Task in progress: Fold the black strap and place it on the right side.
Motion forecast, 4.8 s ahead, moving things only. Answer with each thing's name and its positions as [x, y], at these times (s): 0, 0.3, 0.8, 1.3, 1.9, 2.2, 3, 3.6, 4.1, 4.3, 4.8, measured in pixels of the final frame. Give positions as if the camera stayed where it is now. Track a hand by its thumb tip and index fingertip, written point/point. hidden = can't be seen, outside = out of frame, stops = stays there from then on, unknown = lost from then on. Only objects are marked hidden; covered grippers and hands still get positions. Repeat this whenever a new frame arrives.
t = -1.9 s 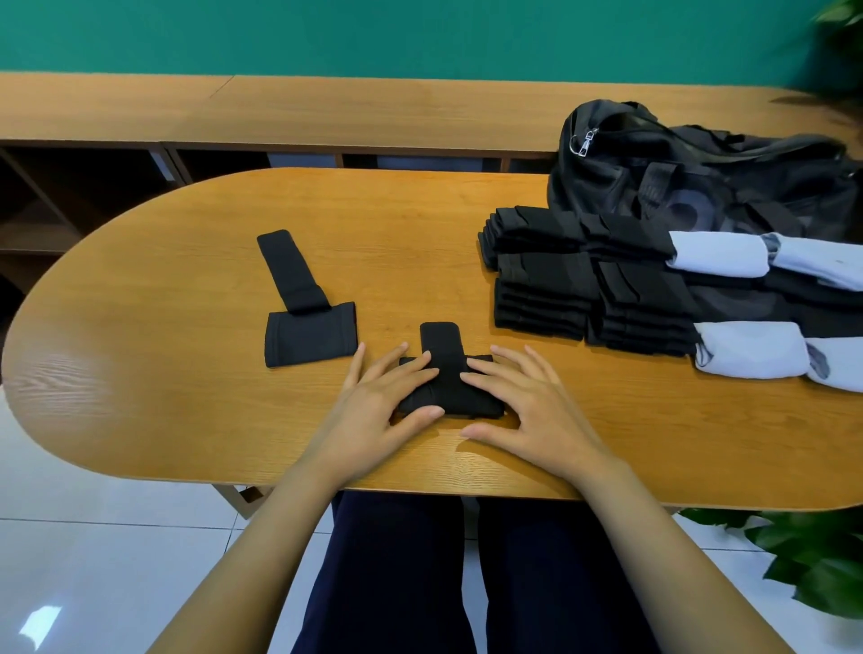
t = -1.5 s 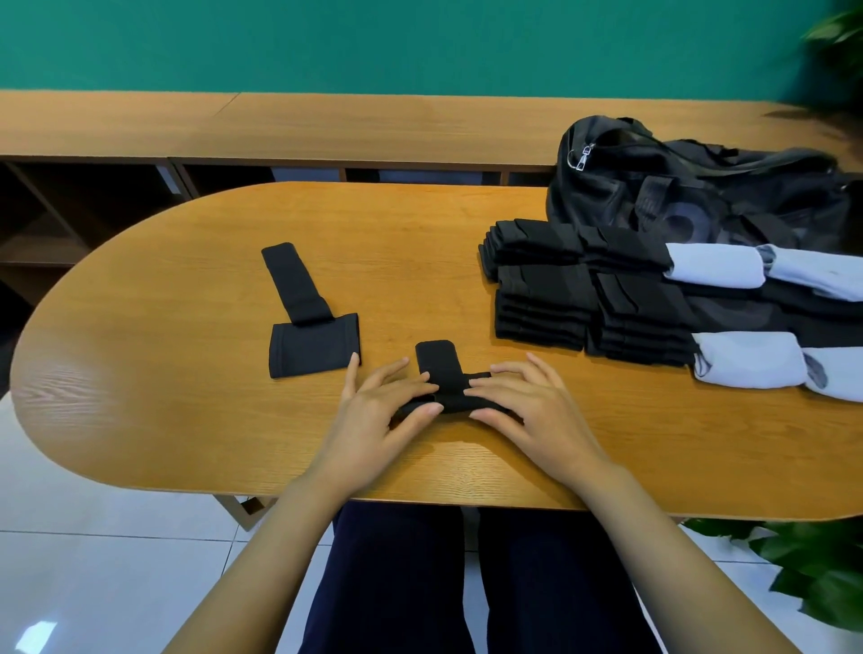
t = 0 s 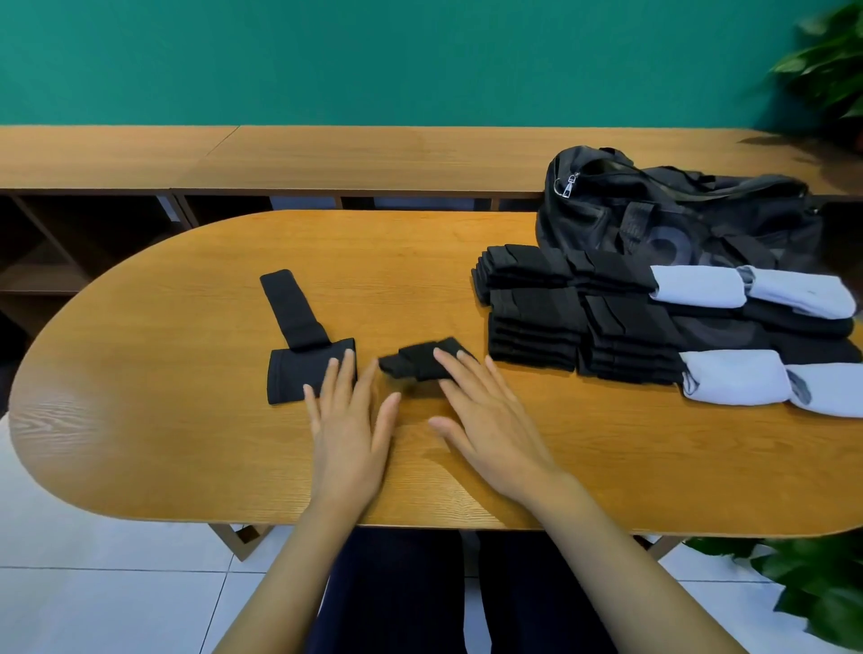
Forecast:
black wrap strap: [423, 360] [531, 297] stops
black wrap strap: [309, 359] [309, 359] [310, 359] [394, 369] [429, 409] [430, 414] [426, 400] [418, 405] stops
left hand: [391, 393]/[373, 356] [372, 390]/[348, 362] [374, 389]/[351, 363] [424, 417]/[428, 386] [436, 460]/[423, 406] [427, 441]/[419, 423] [413, 422]/[399, 381] [387, 415]/[367, 372] [417, 446]/[411, 396] [415, 441]/[415, 401] [416, 442]/[415, 411]
right hand: [425, 414]/[436, 375] [507, 331]/[527, 309] [528, 328]/[528, 312] [459, 399]/[445, 374] [479, 445]/[464, 413] [478, 455]/[468, 414] [471, 401]/[468, 394] [454, 399]/[456, 371] [436, 435]/[422, 396] [433, 445]/[422, 399] [440, 437]/[431, 409]

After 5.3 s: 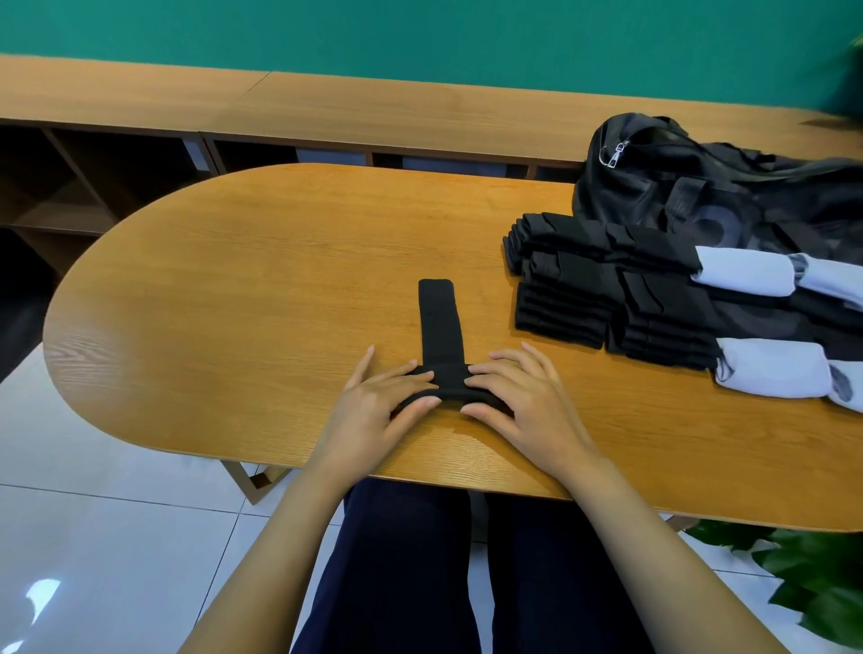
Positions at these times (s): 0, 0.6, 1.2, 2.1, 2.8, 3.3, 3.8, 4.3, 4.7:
black wrap strap: [448, 375] [454, 371] [445, 379] [444, 378] [449, 377] [435, 341] [435, 338] [437, 332] [672, 278]
left hand: [435, 394]/[437, 377] [423, 381]/[415, 372] [424, 375]/[395, 330] [440, 404]/[435, 360] [429, 387]/[431, 355] [412, 342]/[380, 294] [416, 366]/[408, 326] [393, 346]/[392, 313] [430, 338]/[422, 319]
right hand: [465, 400]/[465, 376] [479, 370]/[486, 351] [472, 362]/[487, 328] [452, 413]/[450, 369] [467, 379]/[468, 372] [462, 371]/[463, 329] [458, 381]/[455, 363] [439, 378]/[442, 346] [602, 296]/[601, 267]

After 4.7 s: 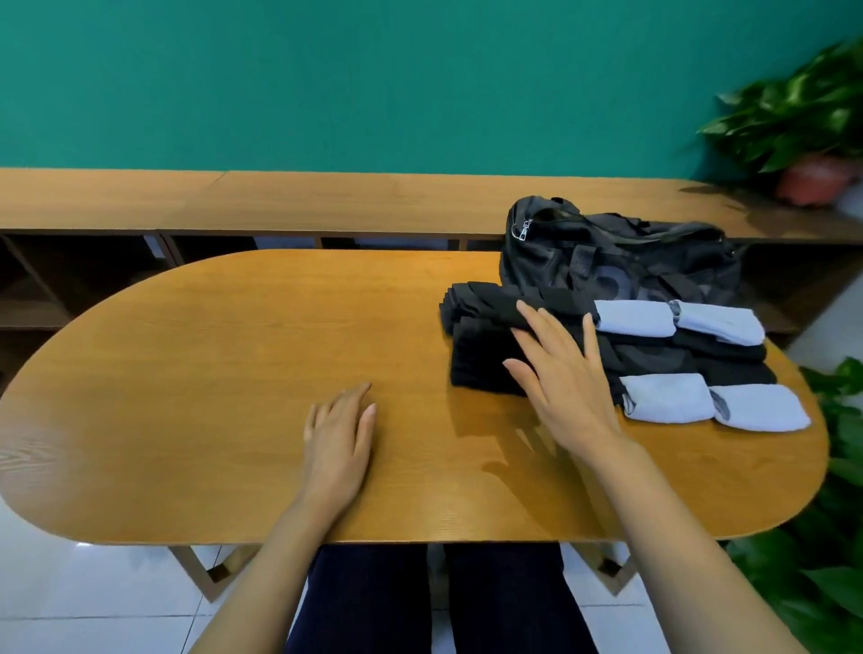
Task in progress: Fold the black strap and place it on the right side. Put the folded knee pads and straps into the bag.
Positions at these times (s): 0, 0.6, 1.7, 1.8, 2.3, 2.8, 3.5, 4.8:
black wrap strap: [560, 333] [578, 331] hidden hidden hidden hidden hidden hidden
black duffel bag: [619, 258] [619, 258] [622, 260] [622, 255] [555, 147] [314, 182] [294, 373] [312, 407]
left hand: [372, 401]/[367, 384] [486, 324]/[483, 313] [580, 213]/[575, 218] [574, 204]/[576, 208] [536, 56]/[538, 60] [247, 94]/[254, 90] [217, 352]/[219, 360] [231, 329]/[252, 290]
right hand: [506, 353]/[511, 326] [608, 350]/[567, 357] [604, 241]/[616, 227] [611, 223]/[619, 221] [572, 107]/[587, 103] [328, 140]/[340, 126] [336, 392]/[330, 358] [350, 458]/[364, 452]

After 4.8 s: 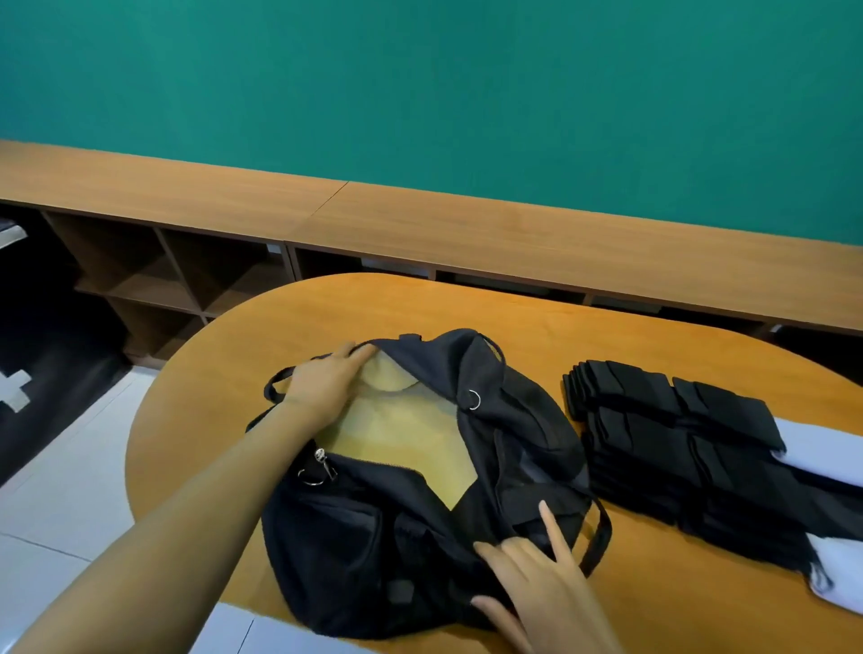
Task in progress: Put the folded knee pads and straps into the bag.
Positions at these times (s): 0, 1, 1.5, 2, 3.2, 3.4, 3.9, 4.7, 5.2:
black duffel bag: [421, 485] [424, 483] [416, 482] [411, 498] [400, 496] [396, 498] [414, 500] [485, 515] [485, 508]
stack of folded black straps: [642, 465] [642, 465] [639, 474] [650, 544] [633, 481] [431, 446] [373, 445] [475, 456] [419, 440]
left hand: [348, 378]/[373, 338] [394, 371]/[393, 329] [394, 385]/[391, 341] [482, 408]/[471, 347] [388, 396]/[402, 369] [321, 362]/[342, 338] [341, 383]/[323, 364] [419, 344]/[415, 342] [418, 364]/[415, 359]
right hand: [471, 583]/[474, 559] [534, 515]/[523, 467] [611, 486]/[631, 464] [644, 481]/[646, 442] [590, 436]/[591, 399] [401, 407]/[421, 405] [375, 424]/[403, 378] [484, 515]/[476, 423] [442, 461]/[424, 401]

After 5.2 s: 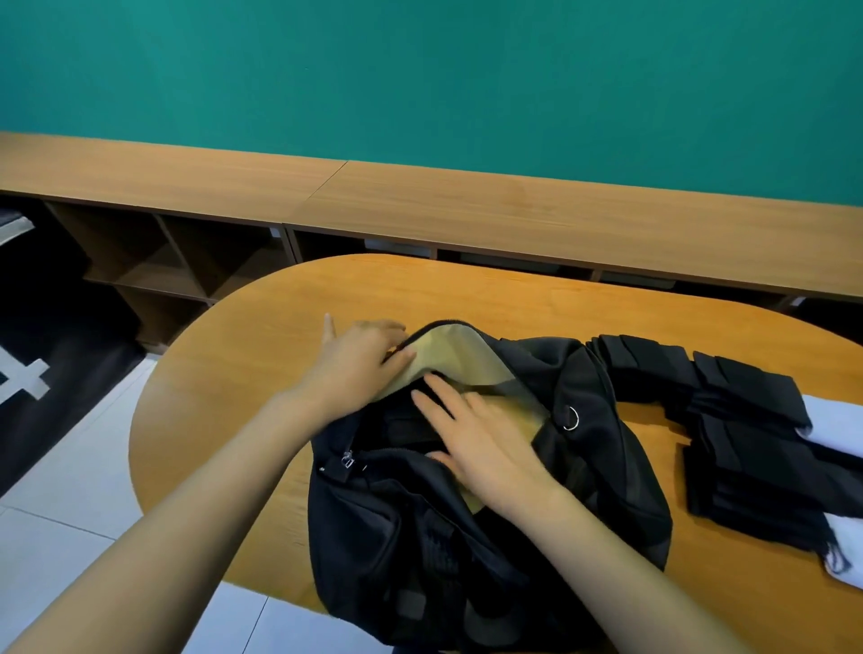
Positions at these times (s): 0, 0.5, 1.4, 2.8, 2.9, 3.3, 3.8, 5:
black duffel bag: [483, 488] [483, 493] [480, 490] [473, 495] [469, 485] [469, 463] [471, 465] [456, 456]
stack of folded black straps: [405, 421] [433, 430] [433, 430] [401, 461] [404, 462] [425, 457] [437, 438] [457, 450]
stack of folded black straps: [755, 481] [755, 481] [755, 481] [755, 481] [755, 481] [755, 481] [755, 481] [729, 529]
left hand: [411, 343]/[410, 338] [467, 462]/[473, 376] [441, 437]/[448, 363] [397, 397]/[383, 360] [394, 397]/[378, 361] [434, 433]/[385, 364] [435, 428]/[390, 359] [430, 429]/[393, 368]
right hand: [439, 442]/[419, 381] [499, 424]/[504, 370] [499, 439]/[503, 413] [429, 631]/[410, 565] [453, 605]/[426, 557] [515, 550]/[462, 514] [455, 601]/[449, 530] [735, 502]/[742, 456]

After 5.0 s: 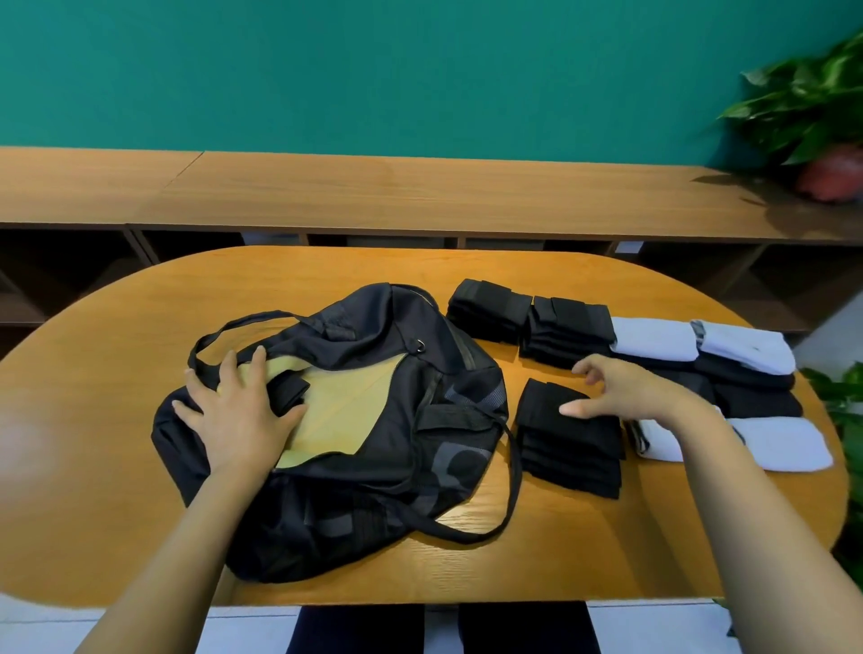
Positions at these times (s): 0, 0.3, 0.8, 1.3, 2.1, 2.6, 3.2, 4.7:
black duffel bag: [337, 429] [336, 428] [329, 433] [329, 433] [345, 454] [363, 454] [355, 463] [338, 434]
stack of folded black straps: [570, 437] [568, 472] [576, 498] [589, 474] [340, 420] [337, 430] [352, 456] [284, 434]
left hand: [303, 407]/[255, 354] [304, 406]/[256, 354] [557, 572]/[547, 432] [524, 502]/[540, 429] [358, 508]/[352, 488] [275, 408]/[270, 366] [352, 423]/[364, 404] [316, 421]/[332, 415]
right hand: [558, 410]/[567, 374] [553, 465]/[566, 426] [539, 471]/[559, 437] [562, 466]/[579, 458] [303, 400]/[344, 402] [316, 433]/[334, 431] [381, 487]/[383, 463] [397, 417]/[406, 429]

